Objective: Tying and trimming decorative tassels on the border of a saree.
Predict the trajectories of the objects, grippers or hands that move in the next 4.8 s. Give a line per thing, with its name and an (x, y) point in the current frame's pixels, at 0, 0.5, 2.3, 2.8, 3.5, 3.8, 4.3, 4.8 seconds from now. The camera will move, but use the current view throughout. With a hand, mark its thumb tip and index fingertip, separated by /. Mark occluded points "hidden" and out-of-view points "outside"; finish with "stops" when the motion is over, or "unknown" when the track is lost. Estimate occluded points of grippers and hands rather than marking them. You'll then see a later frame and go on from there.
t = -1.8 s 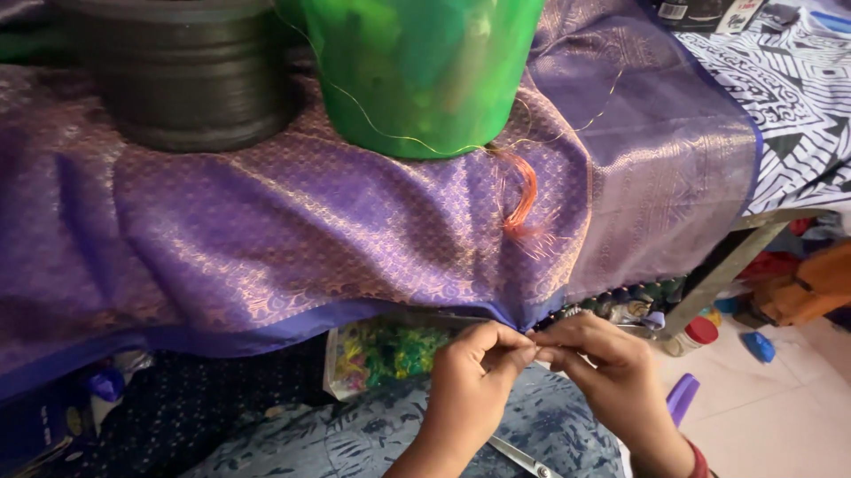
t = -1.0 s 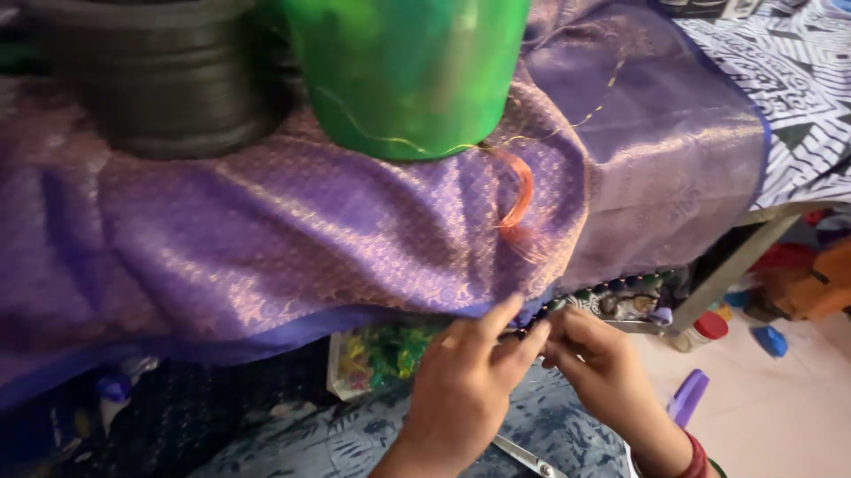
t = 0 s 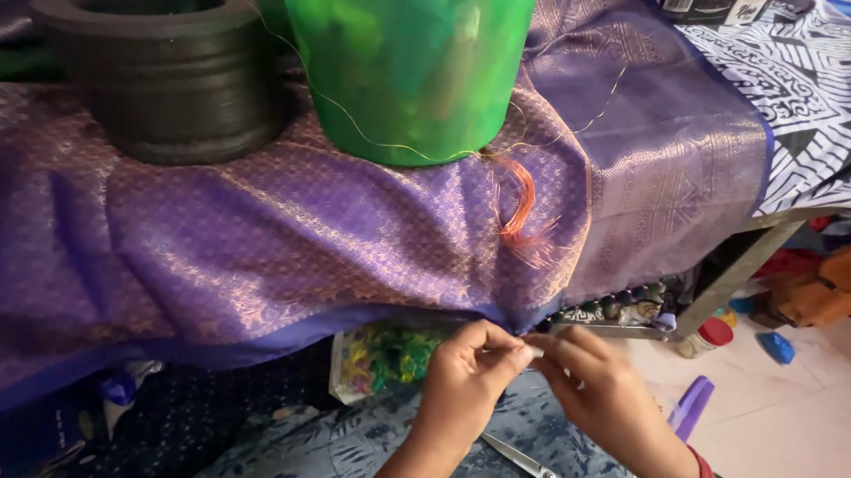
black-handled scissors: (537, 469) (537, 469) (537, 469) (631, 472) (665, 449) (652, 414) (628, 393) outside
navy blue thread bundle: hidden hidden (485, 387) (479, 365) (473, 340) (498, 378) (483, 392) (469, 404)
short gold thread strand: (532, 351) (508, 325) (487, 321) (499, 330) (499, 324) (499, 321) hidden hidden
left hand: (522, 351)/(517, 352) (514, 350)/(512, 353) (487, 327)/(482, 332) (490, 339)/(486, 347) (499, 322)/(496, 311) (501, 333)/(513, 337) (490, 341)/(502, 345) (475, 374)/(487, 379)
right hand: (546, 362)/(535, 340) (531, 348)/(530, 323) unknown

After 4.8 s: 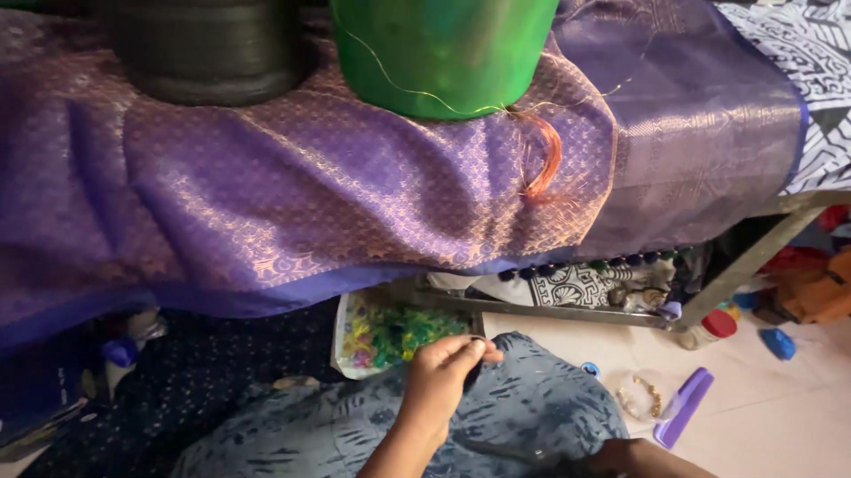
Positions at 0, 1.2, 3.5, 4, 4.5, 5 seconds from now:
black-handled scissors: (539, 457) (517, 447) stops
navy blue thread bundle: (473, 370) (641, 319) (576, 418) stops
left hand: (478, 344)/(490, 349) (502, 277)/(512, 273) unknown
right hand: (600, 465)/(587, 459) (644, 347)/(650, 312) outside outside outside (396, 477)/(387, 474)

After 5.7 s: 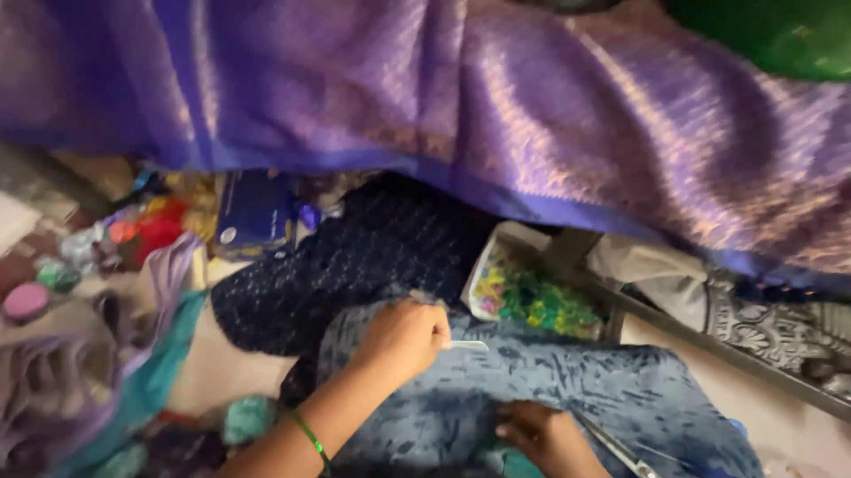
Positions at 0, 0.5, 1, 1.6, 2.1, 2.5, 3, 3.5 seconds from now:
dark green thread bundle: (570, 416) (673, 405) hidden hidden hidden hidden hidden (720, 355)
left hand: (449, 342)/(442, 342) (691, 447)/(673, 428) (745, 334)/(738, 306) (740, 322)/(741, 329) (729, 344)/(731, 347) (746, 336)/(740, 364) (752, 339)/(757, 362) (730, 321)/(737, 342)
right hand: (508, 435)/(508, 421) (775, 423)/(759, 408) outside (730, 362)/(717, 360) (731, 377)/(720, 366) (722, 367)/(721, 357) (825, 363)/(850, 345) (771, 357)/(780, 347)

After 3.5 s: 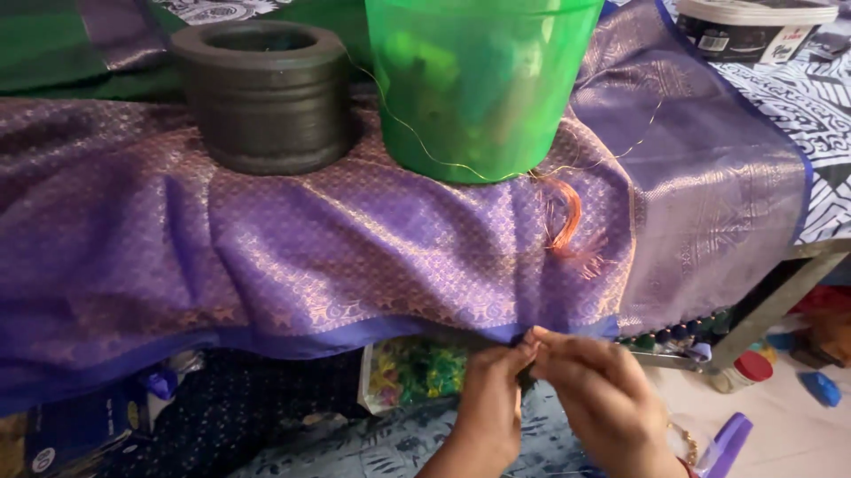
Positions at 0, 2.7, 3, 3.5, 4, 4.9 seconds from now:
teal comb: outside outside outside outside outside (600, 349)
dark green thread bundle: (527, 374) (530, 355) (527, 364) (528, 393) (522, 368) (510, 389)
left hand: (529, 338)/(540, 353) (530, 347)/(547, 354) (521, 354)/(530, 360) (519, 340)/(519, 356) (535, 332)/(529, 322) (532, 327)/(539, 339)
right hand: (549, 367)/(547, 359) (547, 472)/(521, 458) (537, 334)/(524, 337) (547, 355)/(529, 369) outside (632, 365)/(590, 338)

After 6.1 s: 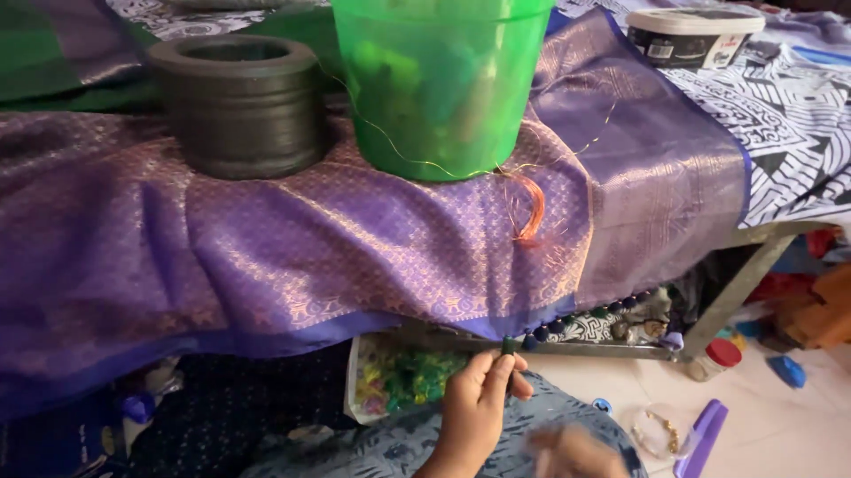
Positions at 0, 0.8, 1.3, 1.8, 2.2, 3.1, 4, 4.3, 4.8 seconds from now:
dark green thread bundle: (509, 352) (509, 369) (501, 389) (508, 386) (508, 382) (514, 356) (520, 360) (520, 363) (513, 377)
thin gold thread strand: (593, 141) (593, 141) (580, 153) (567, 164) (585, 224) (620, 337) (539, 400) (554, 407) hidden
left hand: (508, 360)/(521, 369) (510, 348)/(514, 354) (511, 350)/(514, 357) (521, 355)/(524, 357) (522, 355)/(524, 362) (503, 336)/(510, 342) (512, 341)/(522, 349) (511, 341)/(520, 349) (520, 351)/(515, 366)

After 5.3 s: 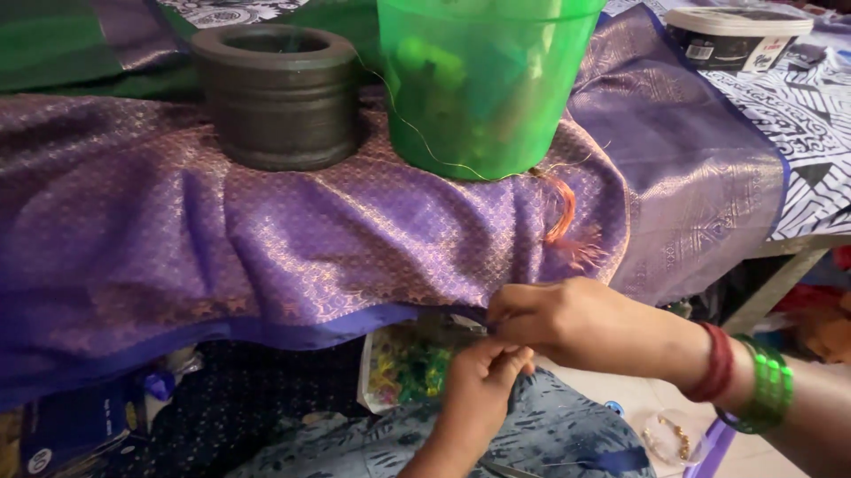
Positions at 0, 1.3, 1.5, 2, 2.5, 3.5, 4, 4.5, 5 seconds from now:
dark green thread bundle: (523, 385) hidden hidden (527, 384) (525, 381) (520, 373) (516, 363) (528, 369) (528, 369)
thin gold thread strand: hidden hidden hidden (543, 351) (541, 345) (538, 335) (537, 348) hidden hidden
left hand: (529, 354)/(529, 366) (526, 356)/(519, 352) (524, 354)/(522, 343) (523, 357)/(522, 355) (521, 350)/(519, 339) (521, 335)/(513, 342) (541, 352)/(531, 352) (533, 351)/(529, 345) (523, 347)/(519, 345)
right hand: (529, 354)/(507, 344) (525, 348)/(509, 338) (529, 339)/(515, 325) (589, 373)/(557, 358) (530, 340)/(514, 325) (537, 336)/(532, 341) (541, 338)/(539, 332) (553, 342)/(545, 334) (543, 351)/(530, 333)

